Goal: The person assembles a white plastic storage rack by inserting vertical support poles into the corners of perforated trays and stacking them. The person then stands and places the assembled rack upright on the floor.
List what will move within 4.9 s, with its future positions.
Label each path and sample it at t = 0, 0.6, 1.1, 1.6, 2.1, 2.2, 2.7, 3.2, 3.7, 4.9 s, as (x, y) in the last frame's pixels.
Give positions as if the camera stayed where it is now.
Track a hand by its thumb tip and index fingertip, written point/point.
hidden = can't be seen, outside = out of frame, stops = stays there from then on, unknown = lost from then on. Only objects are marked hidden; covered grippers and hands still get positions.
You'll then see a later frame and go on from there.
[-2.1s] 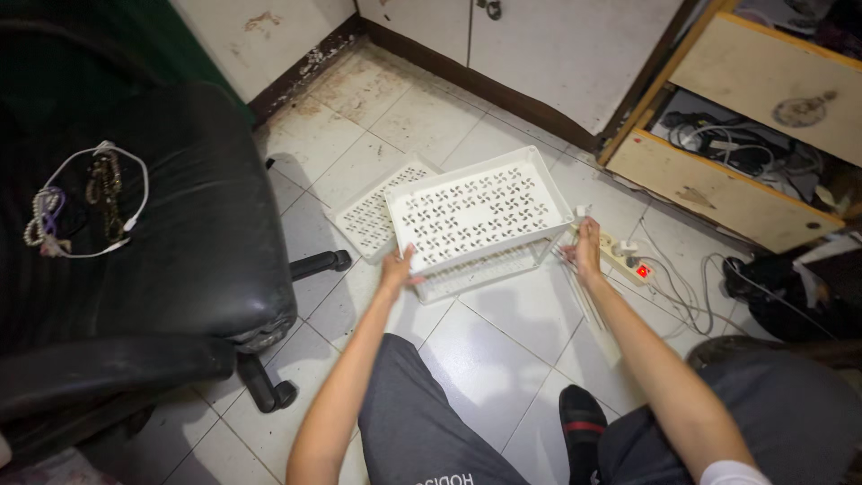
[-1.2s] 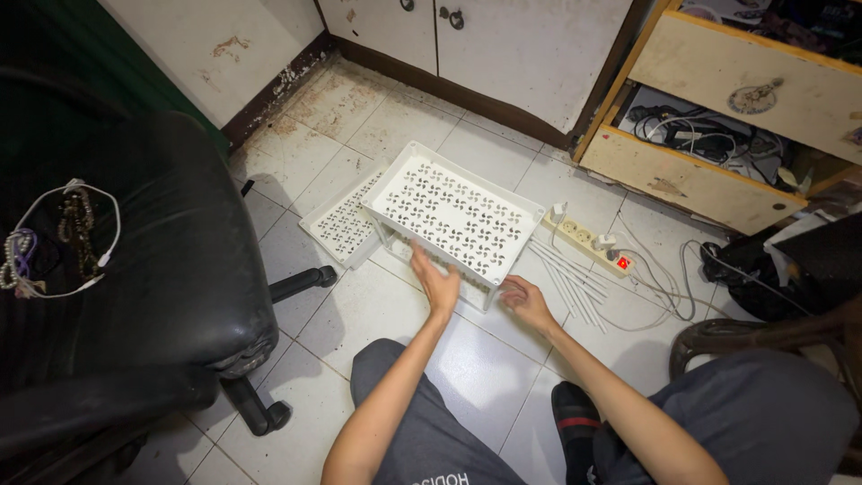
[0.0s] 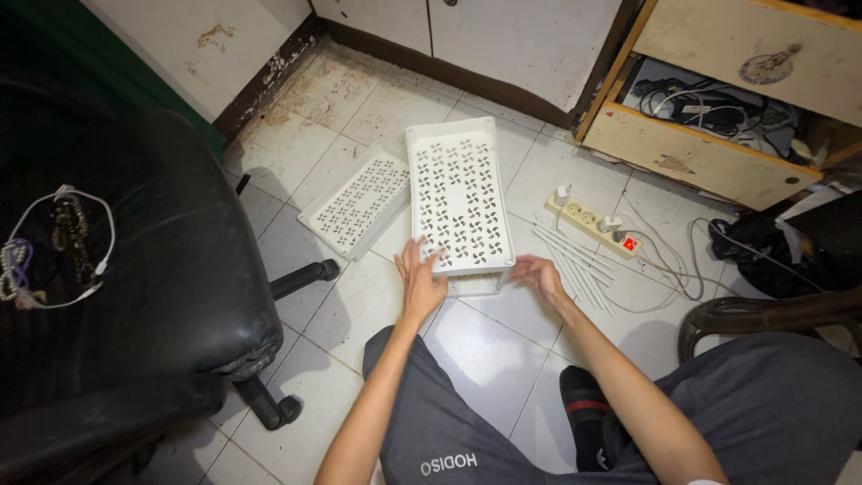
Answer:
white plastic rack with perforated shelves: (459, 202) (457, 206) (456, 207) (459, 206) (462, 235) (467, 237) (472, 272) (475, 276) (470, 272) (453, 236)
left hand: (440, 278)/(441, 254) (411, 252)/(423, 254) (409, 252)/(420, 254) (408, 255)/(426, 256) (452, 296)/(452, 289) (447, 289)/(429, 277) (431, 281)/(419, 256) (431, 287)/(417, 259) (426, 284)/(413, 257) (495, 313)/(487, 303)
right hand: (531, 261)/(515, 261) (504, 260)/(497, 265) (502, 202)/(520, 196) (436, 240)/(443, 218) (477, 224)/(499, 193) (502, 230)/(515, 203) (493, 163)/(515, 154) (409, 186)/(414, 163) (467, 161)/(478, 145) (496, 218)/(526, 197)

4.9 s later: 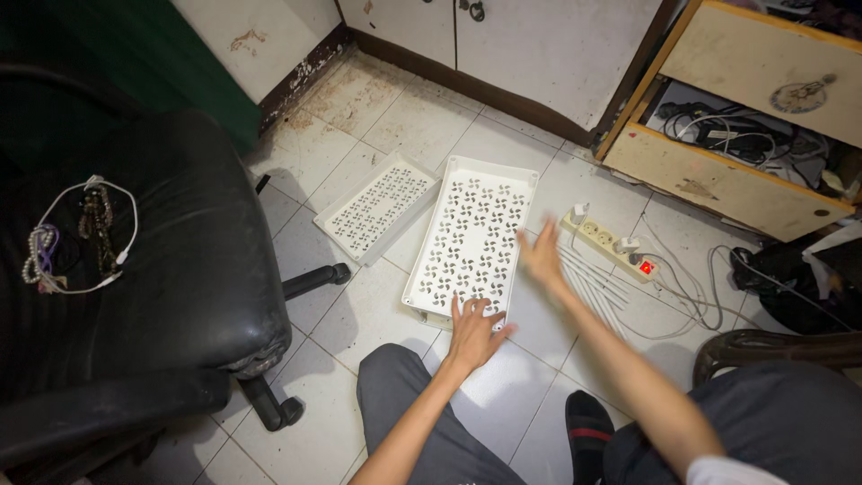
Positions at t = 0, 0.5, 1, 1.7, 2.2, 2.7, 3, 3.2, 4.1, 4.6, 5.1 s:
white plastic rack with perforated shelves: (471, 242) (473, 244) (442, 238) (466, 235) (460, 236) (455, 232) (456, 235) (458, 235) (469, 228) (485, 226) (467, 218)
white support pole: hidden hidden hidden hidden (564, 288) (622, 209) (609, 217) (603, 224) (561, 259) (484, 259) (410, 259)
left hand: (511, 325)/(503, 314) (514, 334)/(503, 318) (446, 312)/(450, 280) (448, 292)/(464, 275) (436, 293)/(454, 278) (468, 280)/(472, 263) (520, 269)/(525, 264) (518, 272)/(525, 267) (523, 270)/(516, 277) (456, 262)/(451, 246) (507, 289)/(497, 271)
right hand: (516, 227)/(549, 207) (529, 196)/(534, 185) (590, 236)/(596, 234) (575, 306)/(578, 297) (563, 323)/(573, 318) (584, 234)/(597, 240) (569, 244)/(568, 236) (566, 249)/(564, 243) (544, 279)/(539, 274) (539, 290)/(537, 277) (592, 267)/(595, 259)

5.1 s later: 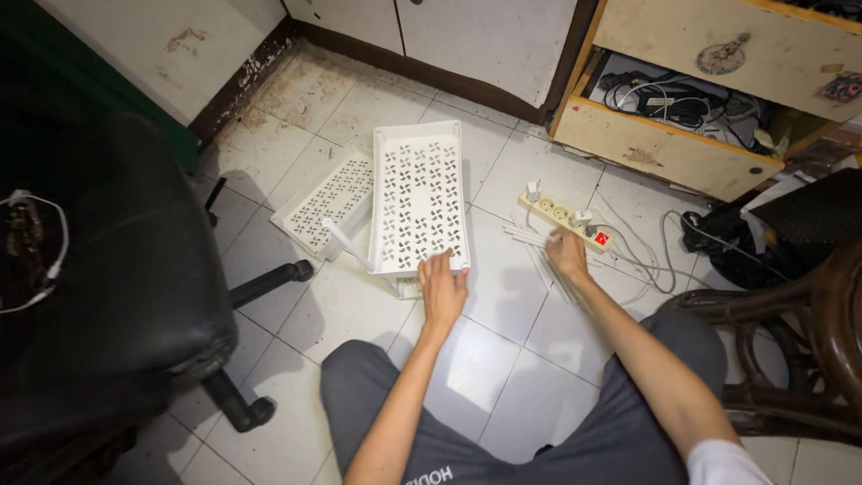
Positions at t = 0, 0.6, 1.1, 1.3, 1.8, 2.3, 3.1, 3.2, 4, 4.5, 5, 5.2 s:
white plastic rack with perforated shelves: (419, 202) (420, 195) (423, 199) (424, 204) (426, 203) (426, 205) (432, 205) (433, 206) (419, 230) (424, 234) (421, 226) (422, 227)
white support pole: hidden (537, 250) (533, 263) (559, 194) (498, 232) (479, 241) (315, 258) stops
white support pole: hidden hidden hidden hidden hidden hidden hidden hidden hidden hidden (537, 269) (544, 316)
left hand: (464, 267)/(452, 251) (458, 274)/(453, 251) (456, 270)/(451, 250) (462, 268)/(459, 256) (455, 264)/(456, 262) (455, 265)/(456, 262) (501, 268)/(476, 265) (485, 271)/(463, 277) (476, 284)/(466, 259) (485, 263)/(481, 262) stops
right hand: (548, 241)/(551, 233) (535, 276)/(539, 270) (543, 293)/(546, 289) (521, 236)/(520, 234) (482, 251)/(476, 244) (482, 255)/(473, 250) (509, 254)/(499, 235) (514, 249)/(508, 222) (498, 236)/(499, 228) (558, 259)/(562, 247) (539, 291)/(545, 281) (541, 328)/(547, 322)

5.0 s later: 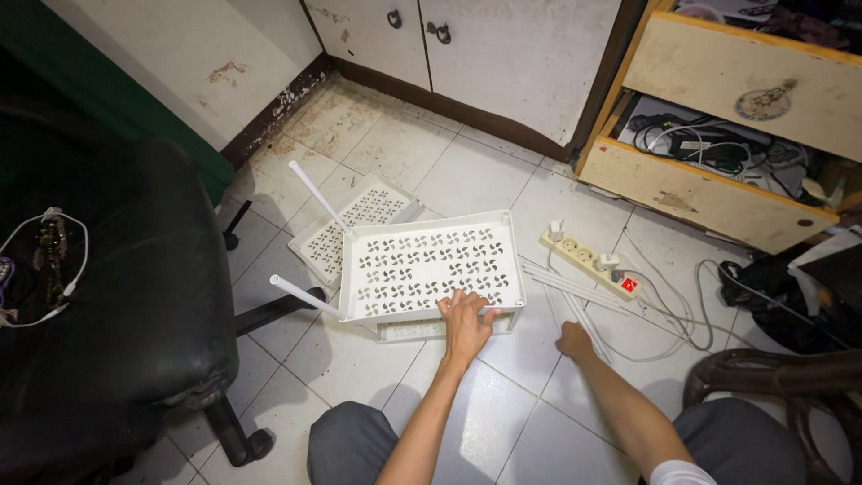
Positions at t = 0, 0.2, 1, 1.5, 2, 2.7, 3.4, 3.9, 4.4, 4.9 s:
white plastic rack with perforated shelves: (431, 271) (432, 271) (436, 275) (436, 273) (442, 282) (433, 269) (449, 240) stops
white support pole: (556, 317) (563, 373) (563, 327) (533, 327) (362, 333) stops
white support pole: hidden hidden hidden hidden hidden hidden (578, 308) (556, 339) (548, 261) (518, 270)
left hand: (499, 312)/(490, 308) (501, 312)/(493, 308) (509, 316)/(494, 312) (505, 314)/(491, 310) (483, 335)/(477, 337) (470, 347)/(461, 328) (469, 315)/(467, 311) (480, 318)/(471, 309) (480, 312)/(478, 306) (480, 312)/(478, 306)
right hand: (557, 340)/(564, 330) (557, 382)/(564, 376) (538, 300)/(536, 291) (532, 303)/(526, 295) (545, 310)/(529, 292) (484, 325)/(483, 312) (576, 330)/(581, 322) (566, 362)/(567, 359) (524, 288)/(519, 279) (511, 297)/(505, 290)

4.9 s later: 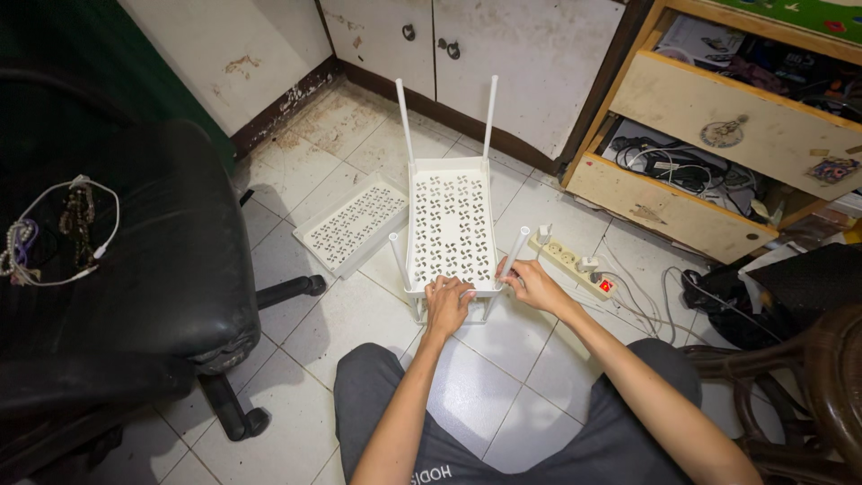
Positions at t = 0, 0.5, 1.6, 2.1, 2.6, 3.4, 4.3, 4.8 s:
white support pole: (513, 255) (507, 252) (509, 252) (508, 249) (511, 240) (571, 179) stops
left hand: (475, 295)/(473, 290) (475, 293)/(474, 288) (475, 288)/(473, 284) (476, 290)/(473, 281) (436, 298)/(414, 287) (441, 297)/(438, 287) (410, 303)/(415, 290) (364, 286)/(348, 261)
right hand: (505, 279)/(501, 273) (504, 275)/(497, 271) (506, 274)/(497, 269) (501, 279)/(496, 276) (502, 271)/(496, 267) (515, 275)/(537, 248) (525, 282)/(531, 269) (456, 299)/(462, 269)

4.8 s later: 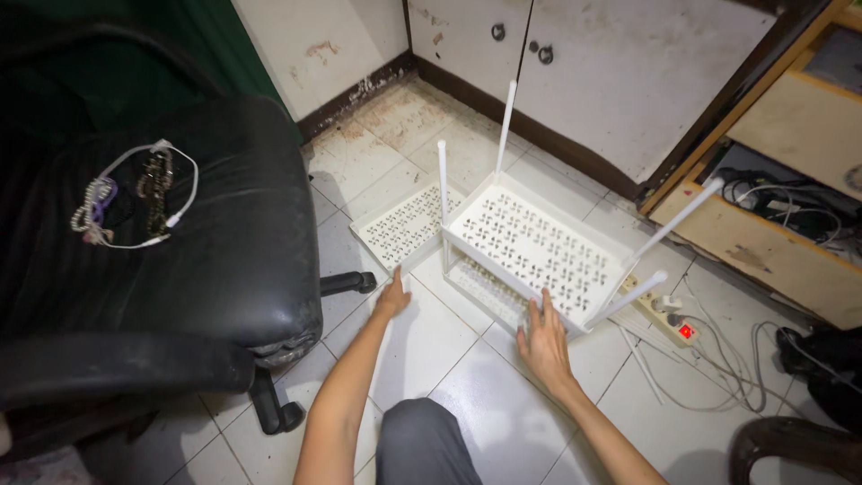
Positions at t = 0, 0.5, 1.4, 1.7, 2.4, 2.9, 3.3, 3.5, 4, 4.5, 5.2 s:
white perforated plastic tray: (407, 225) (405, 232) (404, 279) (402, 320) (541, 296) (554, 292) (548, 316) (563, 337) (482, 317) (447, 341) (403, 418)
left hand: (409, 296)/(395, 267) (404, 290)/(399, 283) (404, 254)/(402, 265) (419, 273)/(422, 281) (468, 345)/(467, 315) (498, 303)/(460, 252) (521, 339)/(523, 304) (390, 286)/(342, 263) (323, 319)/(348, 305) (296, 339)/(318, 323) (304, 404)/(279, 386)
right hand: (522, 329)/(534, 297) (529, 390)/(531, 358) (504, 384)/(503, 360) (443, 365)/(478, 295) (629, 302)/(666, 246) (665, 306)/(691, 250) (658, 324)/(686, 265) (667, 327)/(691, 272) (544, 341)/(537, 317) (516, 319)/(514, 316) (542, 216)/(529, 216)

